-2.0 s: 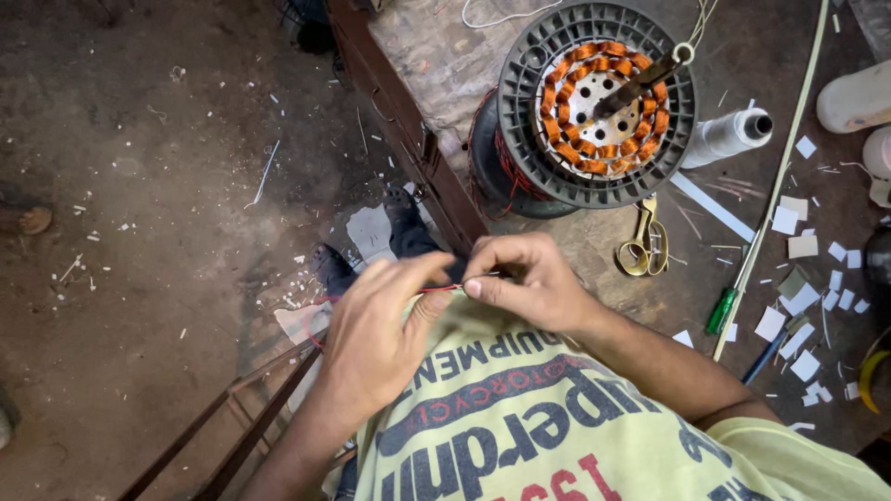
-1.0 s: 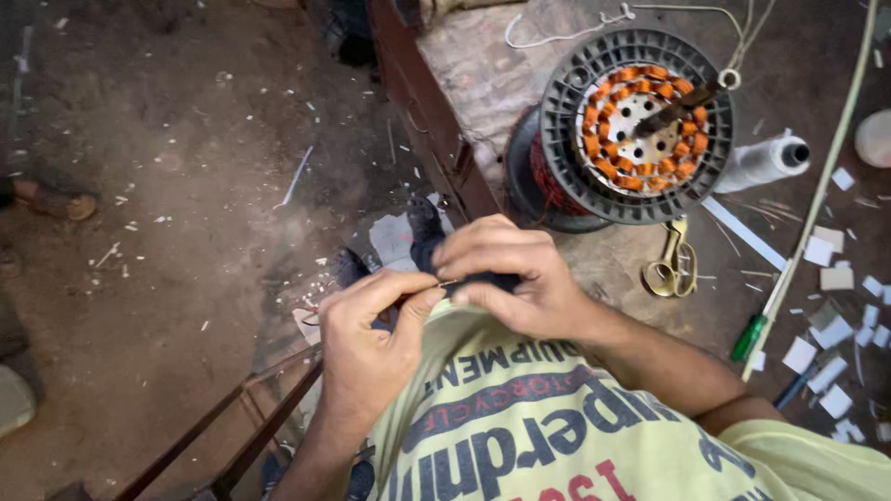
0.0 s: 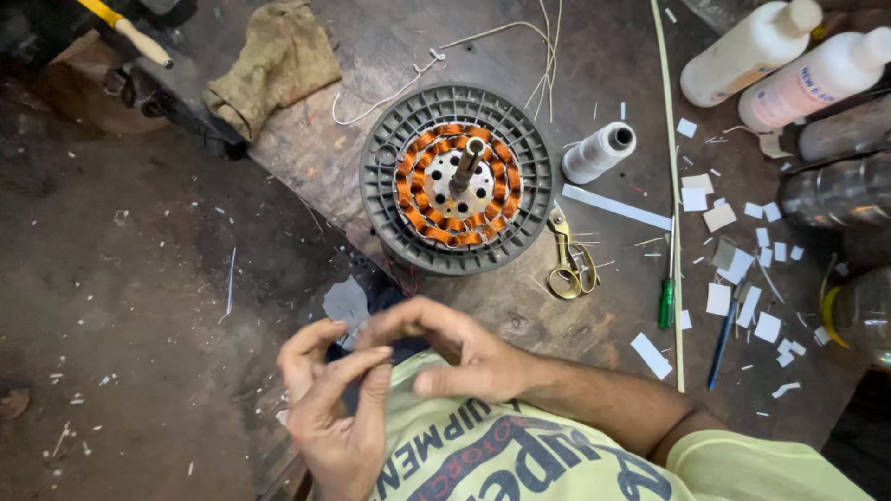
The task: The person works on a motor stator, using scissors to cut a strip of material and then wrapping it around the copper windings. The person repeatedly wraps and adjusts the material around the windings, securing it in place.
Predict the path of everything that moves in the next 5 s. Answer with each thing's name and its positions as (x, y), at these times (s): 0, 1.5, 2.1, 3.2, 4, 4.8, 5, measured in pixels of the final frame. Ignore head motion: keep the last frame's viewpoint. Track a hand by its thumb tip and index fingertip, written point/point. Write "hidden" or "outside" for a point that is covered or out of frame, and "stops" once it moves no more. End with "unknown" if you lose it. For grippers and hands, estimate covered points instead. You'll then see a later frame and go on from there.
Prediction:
copper-wound motor stator: (458, 185) (458, 185) (459, 183) (391, 398) (401, 415) (421, 408) (425, 408)
red and black lead wires: (379, 356) (635, 314) (468, 156) (640, 230) (696, 171) (661, 209) (617, 248)
left hand: (388, 368)/(381, 355) (558, 363)/(510, 229) (550, 341)/(526, 245) outside/(359, 327) outside/(303, 266) outside/(326, 263) outside/(337, 265)
right hand: (419, 385)/(395, 340) (646, 322)/(627, 324) (493, 167)/(488, 148) (689, 206)/(679, 170) (689, 216)/(628, 237) (625, 288)/(623, 260) (639, 255)/(639, 251)

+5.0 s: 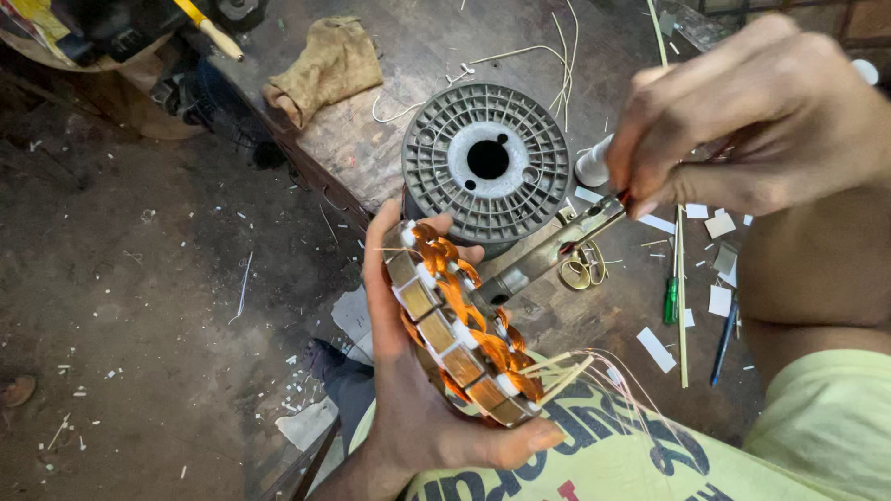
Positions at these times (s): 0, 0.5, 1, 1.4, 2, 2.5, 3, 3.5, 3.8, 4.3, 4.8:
copper-wound motor stator: (464, 320) (468, 316) (405, 297) (398, 266) (405, 270) (451, 282) (449, 294) (446, 315) (444, 324) (429, 316) (460, 281)
red and black lead wires: (629, 195) (674, 176) (599, 144) (519, 120) (552, 117) (633, 98) (641, 60) (612, 64) (583, 81) (631, 107) (655, 115)
brass-handled scissors: (579, 256) (579, 256) (564, 213) (590, 221) (664, 247) stops
green-handled screwdriver: (671, 284) (671, 284) (671, 284) (671, 284) (679, 283) (685, 282) (602, 319) (571, 327) (562, 334) (523, 296) (683, 221)
left hand: (551, 426)/(388, 212) (562, 414)/(396, 206) (486, 375)/(364, 200) (494, 345)/(379, 185) (496, 367)/(384, 207) (538, 409)/(407, 222) (562, 374)/(342, 213) (555, 358)/(331, 265) (547, 347)/(326, 281) (513, 409)/(343, 226) (538, 370)/(388, 201)
right hand: (647, 200)/(648, 196) (659, 206)/(652, 185) (554, 241)/(564, 193) (560, 244)/(579, 207) (606, 254)/(631, 250) (668, 287)/(690, 262) (644, 354)/(619, 314) (676, 379)/(634, 326) (646, 371)/(599, 331) (559, 316)/(531, 296) (635, 258)/(585, 259)

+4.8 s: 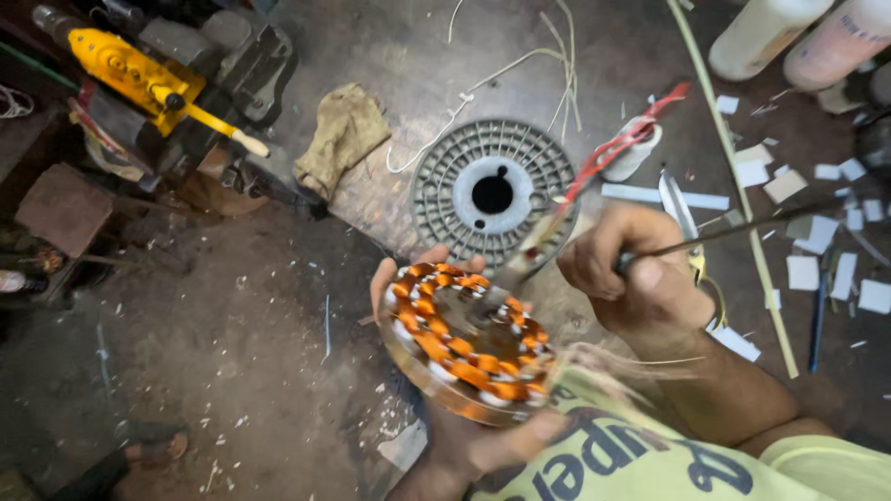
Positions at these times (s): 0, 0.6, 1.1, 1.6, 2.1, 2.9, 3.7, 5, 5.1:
copper-wound motor stator: (469, 337) (477, 198) (496, 197) (492, 200) (491, 201) (486, 206) (492, 209) (491, 212) (498, 219)
red and black lead wires: (626, 136) (531, 118) (527, 150) (483, 174) (479, 169) (468, 225) (477, 220) (513, 197) (520, 202)
green-handled screwdriver: (668, 250) (468, 184) (562, 194) (537, 240) (520, 233) (514, 241) (724, 232) (721, 238) (721, 238)
left hand: (554, 419)/(394, 270) (513, 218)/(478, 194) (489, 211)/(483, 205) (478, 216)/(472, 217) (470, 223)/(469, 227) (457, 243)/(457, 250) (457, 232)/(457, 236) (428, 207)/(414, 182) (437, 219)/(439, 196)
right hand: (652, 275)/(606, 278) (474, 175)/(483, 170) (564, 222)/(542, 181) (592, 273)/(552, 241) (583, 261)/(545, 236) (571, 268)/(532, 242) (720, 242)/(730, 223) (516, 216)/(519, 209) (521, 226)/(525, 221)

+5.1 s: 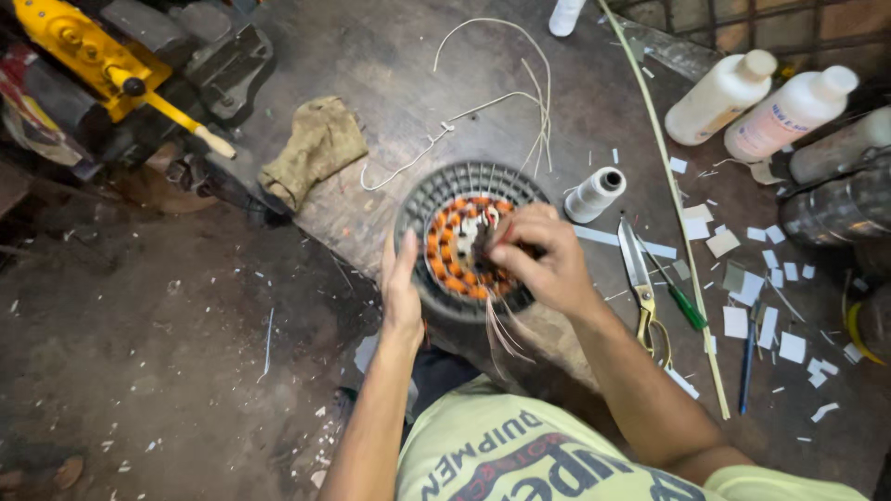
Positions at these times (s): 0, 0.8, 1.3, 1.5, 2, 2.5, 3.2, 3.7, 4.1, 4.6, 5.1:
copper-wound motor stator: (471, 248) (502, 289) stops
grey plastic spool: (473, 239) (497, 279) stops
red and black lead wires: (494, 234) (512, 304) (508, 308) (510, 308) (507, 315) (513, 319) (526, 320) (518, 345) (521, 308) (519, 320) (541, 336)
left hand: (408, 242)/(411, 219) (503, 328)/(496, 322) (503, 352)/(499, 338) (517, 341)/(505, 325) (502, 377)/(494, 366) (503, 339)/(489, 331) (510, 332)/(506, 326) (514, 370)/(516, 354) (519, 348)/(525, 321) (489, 352)/(498, 338) (452, 375)/(456, 360)
right hand: (493, 257)/(497, 253) (512, 329)/(526, 314) (521, 307)/(531, 299) (509, 346)/(516, 325) (530, 297)/(531, 293) (512, 330)/(519, 320) (535, 349)/(543, 344) (552, 387)/(559, 377) (540, 404)/(525, 402) (575, 385)/(554, 366) (595, 372)/(588, 353)

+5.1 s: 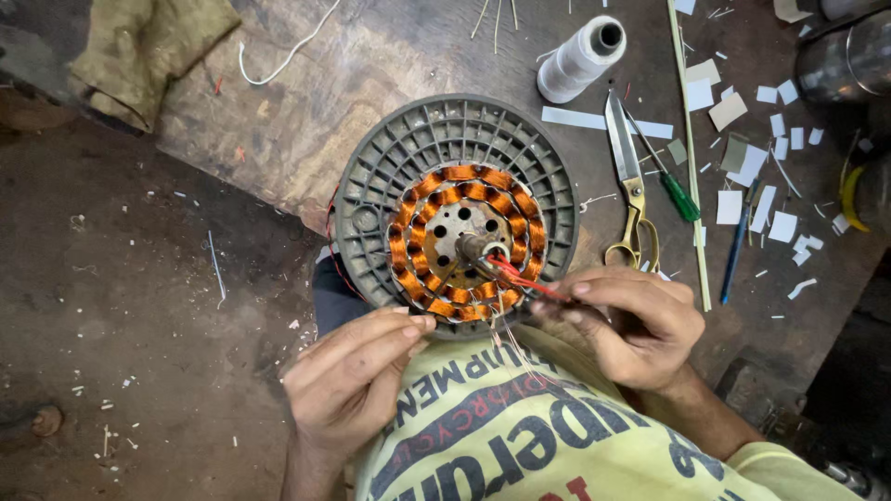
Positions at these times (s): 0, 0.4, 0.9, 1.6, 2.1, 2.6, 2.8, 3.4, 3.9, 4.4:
copper-wound motor stator: (466, 242) (466, 242) (466, 242) (466, 242) (456, 247) (369, 122) (359, 104) stops
grey plastic spool: (457, 216) (457, 216) (457, 216) (457, 216) (446, 226) (364, 122) (357, 100) stops
red and black lead wires: (521, 280) (504, 262) (498, 263) (417, 296) (472, 284) (379, 159) (370, 123) stops
long pale insulation sleeve: (691, 150) (691, 150) (691, 150) (698, 111) (694, 114) (818, 89) (664, 42) (480, 104) (483, 113) (448, 115)
left hand: (414, 333)/(416, 321) (440, 340)/(441, 307) (453, 267)/(454, 256) (374, 309)/(355, 288) (318, 261)/(320, 236) (243, 152)/(242, 134) (279, 200)/(289, 205) (457, 258)/(467, 255) (458, 258)/(467, 257) (426, 258)/(432, 262)
right hand: (583, 302)/(576, 284) (541, 272)/(537, 258) (514, 245)/(511, 237) (667, 155)/(666, 151) (700, 166)/(708, 156) (801, 175)/(822, 146) (653, 170)/(658, 143) (468, 172)/(475, 108) (469, 175)/(478, 109) (618, 257)/(624, 222)

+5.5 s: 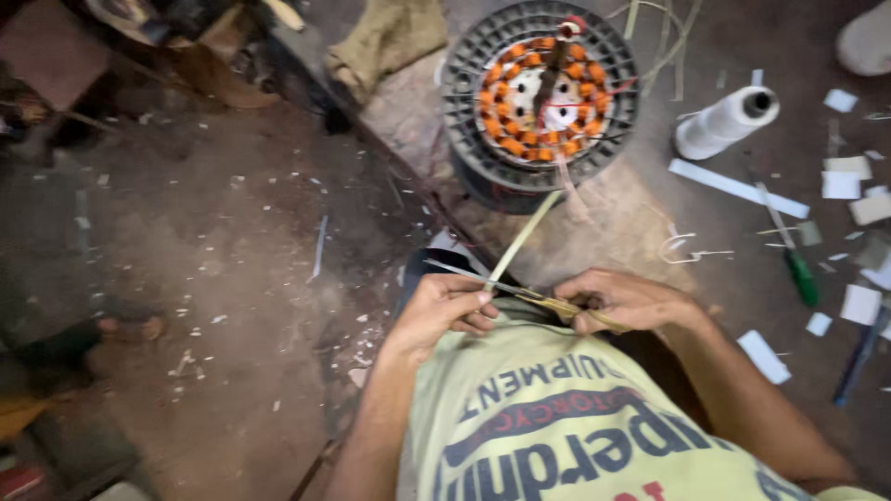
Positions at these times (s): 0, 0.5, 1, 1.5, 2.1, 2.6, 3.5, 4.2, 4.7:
brass-handled scissors: (532, 296) (534, 302) (647, 300) (604, 287) (589, 301) (629, 299) (640, 315) (635, 327) (669, 324)
long pale insulation sleeve: (529, 231) (528, 234) (544, 237) (541, 226) (598, 184) (664, 157) (709, 146) stops
short cut sleeve pieces: hidden hidden (500, 266) (514, 273) (518, 289) (566, 272) (586, 283) (577, 299) (564, 285)
left hand: (484, 295)/(491, 290) (485, 298)/(493, 299) (499, 269)/(504, 269) (515, 278)/(521, 277) (516, 296)/(525, 283) (562, 281)/(568, 270) (578, 294)/(589, 282) (565, 307)/(574, 306) (554, 296)/(566, 277)
right hand: (576, 330)/(575, 325) (561, 351)/(577, 345) (697, 342)/(693, 344) (628, 333)/(643, 331) (627, 330)/(623, 334) (651, 351)/(666, 343) (670, 374)/(658, 364) (634, 399)/(666, 382) (684, 366)/(675, 385)

